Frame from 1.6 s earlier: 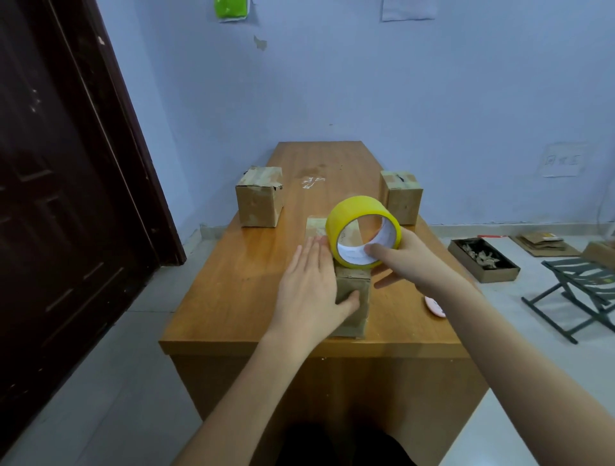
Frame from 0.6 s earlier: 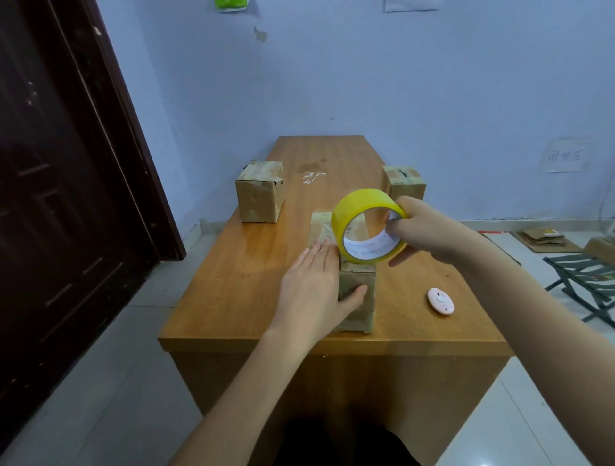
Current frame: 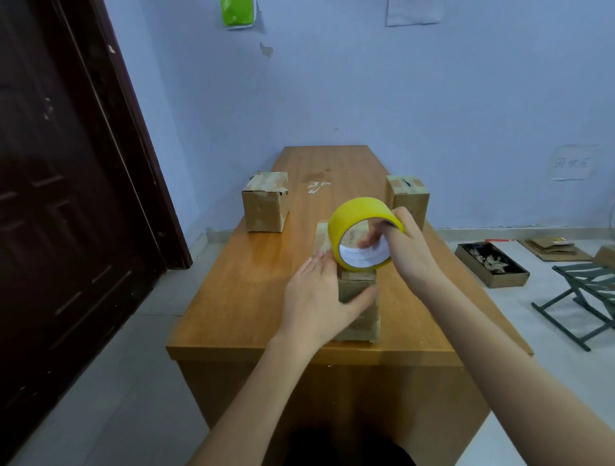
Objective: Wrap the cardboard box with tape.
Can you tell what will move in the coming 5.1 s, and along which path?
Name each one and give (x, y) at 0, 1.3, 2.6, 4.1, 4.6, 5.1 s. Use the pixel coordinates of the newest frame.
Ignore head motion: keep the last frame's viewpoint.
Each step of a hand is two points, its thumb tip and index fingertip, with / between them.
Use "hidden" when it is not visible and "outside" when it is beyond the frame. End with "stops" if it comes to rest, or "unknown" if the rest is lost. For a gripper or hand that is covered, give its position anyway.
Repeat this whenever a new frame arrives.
long cardboard box: (348, 282) (354, 285) (362, 282) (345, 286) (340, 283) (341, 283)
yellow tape roll: (365, 234) (345, 217) (396, 237) (353, 247) (373, 247) (384, 248)
left hand: (378, 280)/(338, 245) (318, 213)/(322, 242) (393, 284)/(356, 235) (336, 279)/(308, 243) (346, 291)/(319, 256) (343, 292)/(317, 262)
right hand: (378, 225)/(386, 230) (370, 258)/(392, 244) (413, 225)/(411, 233) (369, 249)/(376, 249) (388, 251)/(389, 247) (393, 253)/(390, 256)

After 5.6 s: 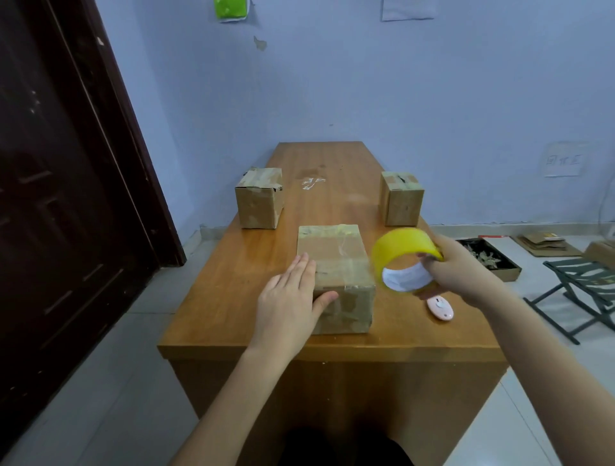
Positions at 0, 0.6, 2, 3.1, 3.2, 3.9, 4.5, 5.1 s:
yellow tape roll: (406, 260) (396, 285) (361, 238) (392, 239) (406, 260) (401, 279) (375, 239) (348, 248)
left hand: (339, 289)/(316, 253) (380, 293)/(369, 242) (354, 277)/(316, 221) (358, 285)/(323, 258) (355, 283)/(326, 237) (350, 307)/(333, 268) (345, 282)/(312, 250) (332, 283)/(297, 241)
right hand: (425, 261)/(415, 260) (405, 288)/(401, 286) (369, 245)/(367, 237) (403, 249)/(395, 246) (414, 269)/(407, 263) (392, 296)/(389, 290) (365, 247)/(356, 254) (355, 252)/(347, 254)

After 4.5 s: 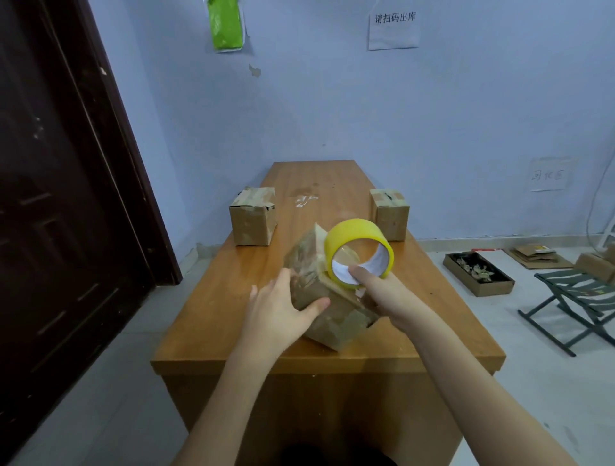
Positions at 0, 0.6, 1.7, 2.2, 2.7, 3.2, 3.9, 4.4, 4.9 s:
long cardboard box: (330, 290) (316, 297) (321, 294) (321, 293) (321, 291) (316, 291) (338, 287) (317, 290) (318, 289)
yellow tape roll: (358, 254) (333, 262) (364, 260) (368, 260) (387, 295) (385, 300) (353, 247) (331, 246) (358, 248)
left hand: (330, 294)/(299, 265) (318, 295)/(285, 256) (322, 293)/(304, 258) (321, 293)/(306, 260) (325, 291)/(311, 259) (349, 326)/(337, 288) (328, 282)/(313, 255) (334, 288)/(305, 247) (333, 288)/(307, 245)
right hand: (349, 261)/(341, 268) (340, 266)/(332, 268) (378, 254)/(374, 253) (375, 260)/(371, 262) (396, 295)/(392, 299) (392, 301)/(389, 304) (362, 255)/(356, 255) (340, 256)/(340, 251) (370, 255)/(368, 255)

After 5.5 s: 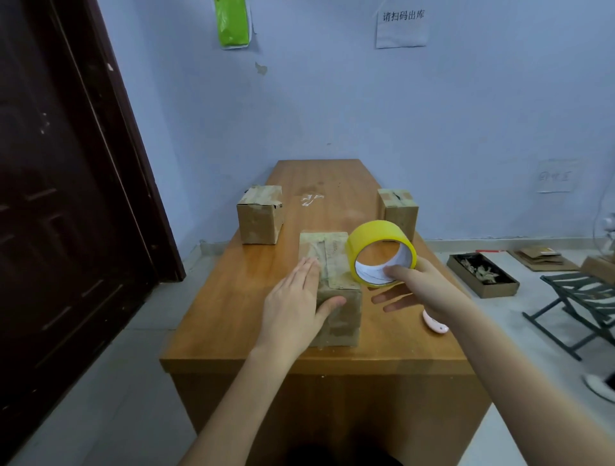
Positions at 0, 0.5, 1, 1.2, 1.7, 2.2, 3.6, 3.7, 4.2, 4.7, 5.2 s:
long cardboard box: (330, 289) (326, 288) (337, 287) (330, 291) (316, 295) (324, 292) (329, 290) (329, 290) stops
yellow tape roll: (381, 254) (387, 290) (356, 249) (334, 253) (333, 257) (363, 260) (373, 236) (404, 247) (403, 287) (393, 301) (399, 303)
left hand: (344, 292)/(319, 247) (362, 293)/(336, 239) (340, 277)/(318, 243) (318, 287)/(300, 261) (310, 289)/(296, 254) (321, 307)/(307, 281) (330, 299)/(298, 256) (331, 300)/(299, 255) (330, 297)/(314, 258) (358, 293)/(327, 252) (362, 303)/(356, 258)
right hand: (387, 269)/(381, 268) (385, 308)/(381, 309) (355, 259)/(360, 258) (350, 258)/(352, 256) (345, 266)/(348, 261) (378, 259)/(380, 256) (377, 221)/(373, 218) (403, 236)/(395, 229) (414, 279)/(400, 268) (393, 301)/(388, 276) (376, 283)/(378, 267)

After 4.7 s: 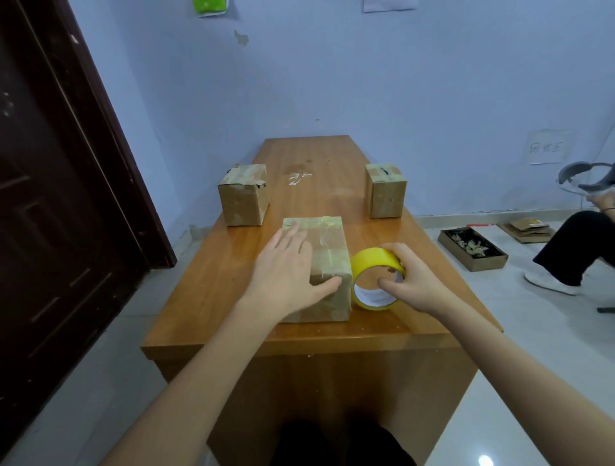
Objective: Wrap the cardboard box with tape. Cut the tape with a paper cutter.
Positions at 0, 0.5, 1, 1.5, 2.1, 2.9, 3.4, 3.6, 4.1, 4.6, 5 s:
yellow tape roll: (378, 279) (383, 279) (402, 285) (396, 287) (393, 286) (386, 286) stops
small pink oval paper cutter: hidden (427, 301) (427, 301) (427, 301) (427, 301) (430, 276) (412, 241) (411, 240) (393, 249) (366, 260) (360, 263)
left hand: (340, 272)/(309, 230) (345, 281)/(340, 236) (345, 281)/(341, 240) (349, 257)/(361, 250) (362, 269)/(355, 274) (367, 290)/(349, 238) (368, 293)/(343, 247) (369, 290)/(343, 246) (362, 294)/(348, 246) (353, 297)/(348, 246) (355, 297)/(347, 245)
right hand: (379, 279)/(373, 254) (360, 261)/(363, 244) (370, 251)/(382, 262) (363, 261)/(373, 262) (362, 267)/(363, 257) (421, 269)/(429, 276) (399, 235)/(400, 247) (398, 229)/(399, 244) (381, 244)/(381, 247) (370, 254)/(365, 256) (363, 257)/(361, 264)

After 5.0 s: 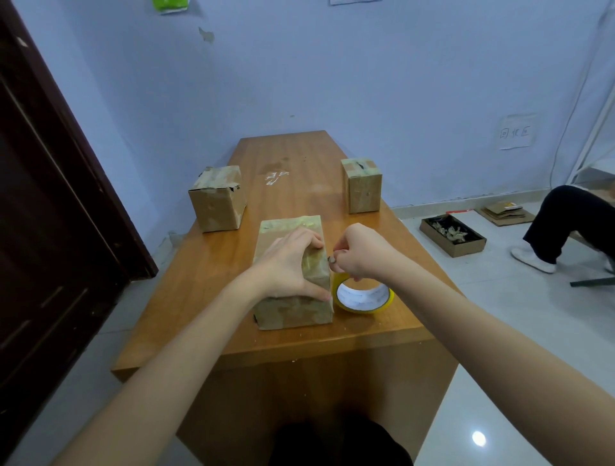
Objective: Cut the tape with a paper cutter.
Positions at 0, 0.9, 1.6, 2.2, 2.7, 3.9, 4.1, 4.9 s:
long cardboard box: (293, 272) (291, 271) (291, 272) (291, 272) (291, 271) (277, 271) (272, 271) (270, 274)
yellow tape roll: (363, 286) (363, 286) (363, 286) (363, 286) (362, 285) (400, 287) (387, 282) (365, 286)
small pink oval paper cutter: (336, 263) (355, 265) (408, 257) (408, 282) stops
left hand: (334, 298)/(324, 245) (335, 294)/(322, 241) (335, 291)/(324, 240) (335, 292)/(323, 242) (335, 291)/(323, 242) (318, 293)/(320, 255) (311, 294)/(316, 265) (309, 249)/(291, 211)
right hand: (341, 256)/(339, 263) (355, 252)/(348, 255) (404, 251)/(411, 245) (406, 271)/(413, 274) (326, 259)/(339, 271) (363, 262)/(369, 270) (352, 249)/(352, 256) (336, 287)/(332, 256)

